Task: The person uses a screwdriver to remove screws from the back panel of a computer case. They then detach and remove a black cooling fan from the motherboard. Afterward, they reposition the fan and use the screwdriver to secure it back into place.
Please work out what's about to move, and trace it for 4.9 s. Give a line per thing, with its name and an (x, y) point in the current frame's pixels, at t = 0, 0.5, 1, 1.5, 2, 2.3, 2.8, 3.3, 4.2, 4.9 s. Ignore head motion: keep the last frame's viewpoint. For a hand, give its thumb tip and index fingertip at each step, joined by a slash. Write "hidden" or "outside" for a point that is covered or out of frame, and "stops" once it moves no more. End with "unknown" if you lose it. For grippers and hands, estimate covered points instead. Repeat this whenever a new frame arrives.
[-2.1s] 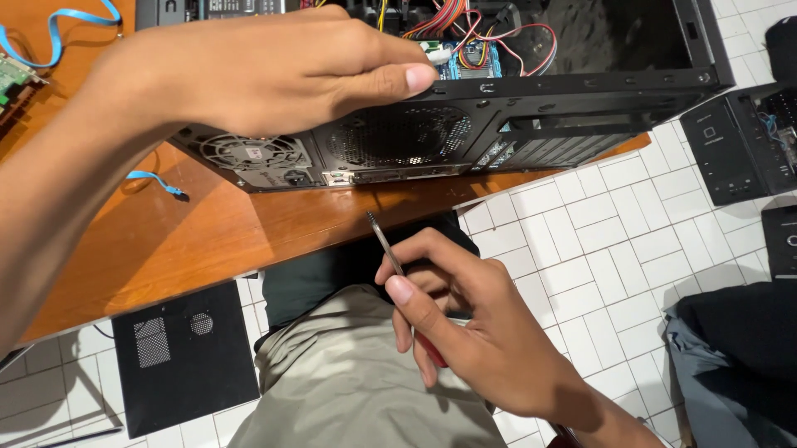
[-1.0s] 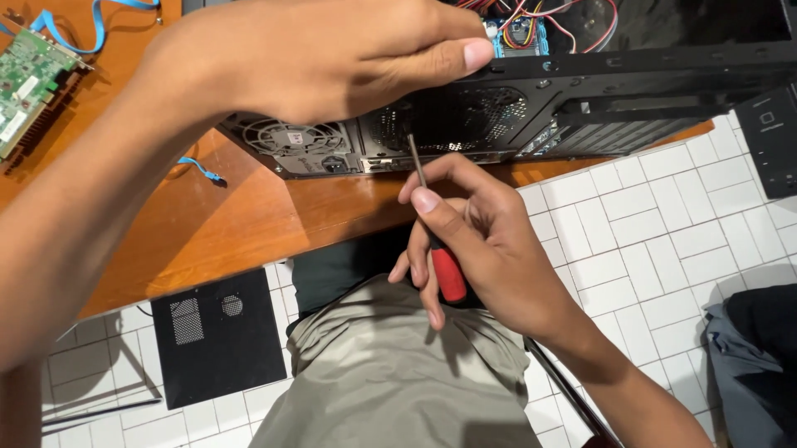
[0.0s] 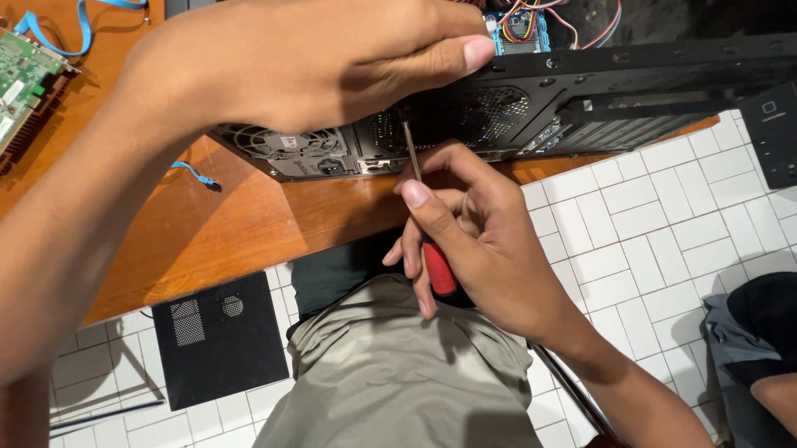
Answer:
red and black handled screwdriver: (425, 221) (417, 217) (408, 217) (415, 219) (426, 226) (430, 224) (435, 211) (437, 215) (433, 196) (440, 204)
left hand: (482, 57)/(418, 91) (488, 51)/(407, 82) (497, 53)/(398, 71) (395, 130)/(463, 135) (418, 143)/(478, 154) (419, 146)/(479, 118) (406, 117)/(492, 42) (410, 115)/(463, 98) (389, 113)/(481, 101) (390, 125)/(492, 88)
right hand: (406, 191)/(406, 204) (397, 178)/(402, 204) (393, 167)/(408, 201) (406, 168)/(401, 199) (412, 166)/(400, 202) (414, 164)/(409, 197) (414, 221)/(388, 164) (409, 227)/(407, 247) (408, 198)/(417, 242) (437, 169)/(428, 233)

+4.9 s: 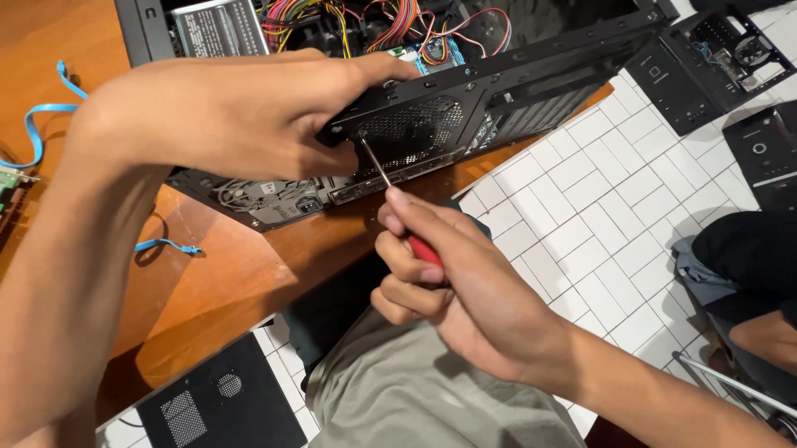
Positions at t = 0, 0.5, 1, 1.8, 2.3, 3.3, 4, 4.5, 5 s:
red and black handled screwdriver: (403, 214) (391, 208) (380, 190) (388, 193) (383, 190) (398, 240) (376, 166) (371, 168) (409, 204)
left hand: (346, 163)/(419, 116) (351, 165)/(395, 130) (352, 163)/(354, 150) (369, 171)/(383, 134) (357, 166)/(374, 113) (371, 171)/(387, 109) (370, 161)/(368, 117) (359, 150)/(386, 106) (337, 150)/(366, 110)
right hand: (393, 188)/(400, 240) (379, 185)/(396, 238) (374, 193)/(405, 241) (371, 197)/(405, 243) (381, 192)/(394, 252) (376, 189)/(393, 250) (374, 166)/(395, 223) (370, 171)/(387, 212) (385, 155)/(399, 189)

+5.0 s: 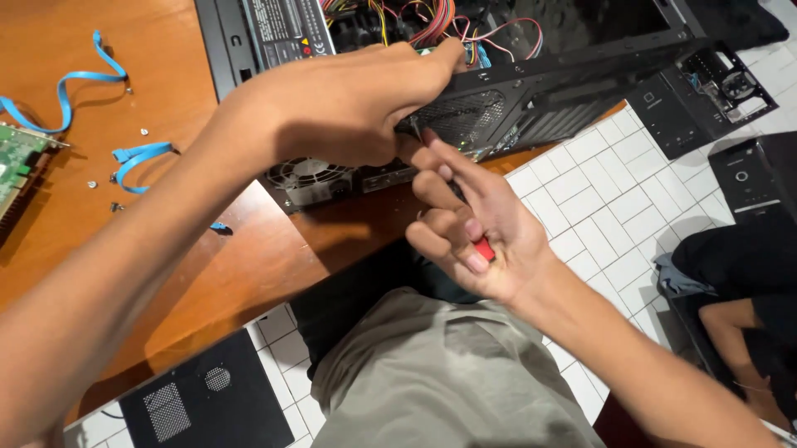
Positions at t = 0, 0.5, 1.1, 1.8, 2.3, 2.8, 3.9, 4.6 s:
red and black handled screwdriver: (455, 190) (452, 198) (440, 216) (448, 204) (420, 144) (460, 219) (460, 214) hidden
left hand: (386, 135)/(418, 99) (371, 132)/(422, 103) (395, 140)/(447, 81) (401, 154)/(416, 97) (401, 148)/(431, 97) (404, 144)/(423, 102) (409, 159)/(451, 112) (412, 133)/(439, 109)
right hand: (433, 142)/(448, 175) (433, 150)/(449, 181) (422, 151)/(428, 206) (429, 149)/(447, 189) (431, 170)/(416, 171) (428, 155)/(437, 163) (435, 169)/(451, 209) (430, 147)/(458, 192)

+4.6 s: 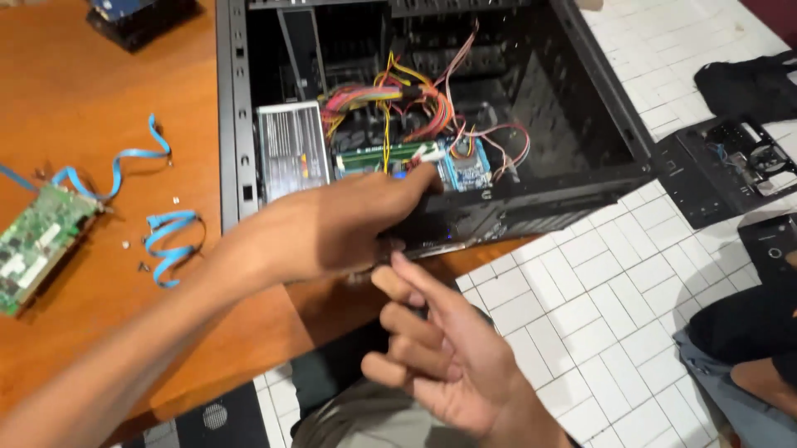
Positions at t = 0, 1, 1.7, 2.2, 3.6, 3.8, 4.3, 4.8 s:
red and black handled screwdriver: hidden (404, 288) (409, 303) (408, 293) (399, 275) (393, 270) (396, 261) (398, 247)
left hand: (384, 240)/(410, 222) (390, 241)/(429, 188) (383, 260)/(431, 185) (372, 257)/(432, 184) (376, 253)/(424, 181) (372, 264)/(420, 199) (362, 250)/(420, 190) (362, 226)/(419, 172)
right hand: (397, 257)/(415, 304) (405, 255)/(396, 287) (403, 266)/(387, 301) (385, 275)/(370, 267) (396, 281)/(380, 296) (390, 277)/(369, 270) (399, 277)/(402, 305) (399, 257)/(390, 290)

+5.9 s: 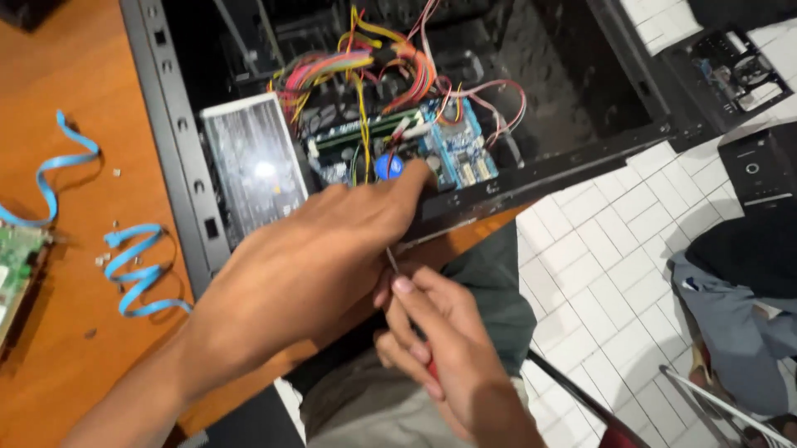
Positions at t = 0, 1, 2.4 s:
red and black handled screwdriver: (413, 321) (392, 258) (397, 330)
left hand: (364, 268)/(418, 171) (371, 256)/(425, 173) (380, 275)/(410, 216)
right hand: (397, 278)/(382, 309) (391, 270)/(377, 308) (396, 295)/(369, 294)

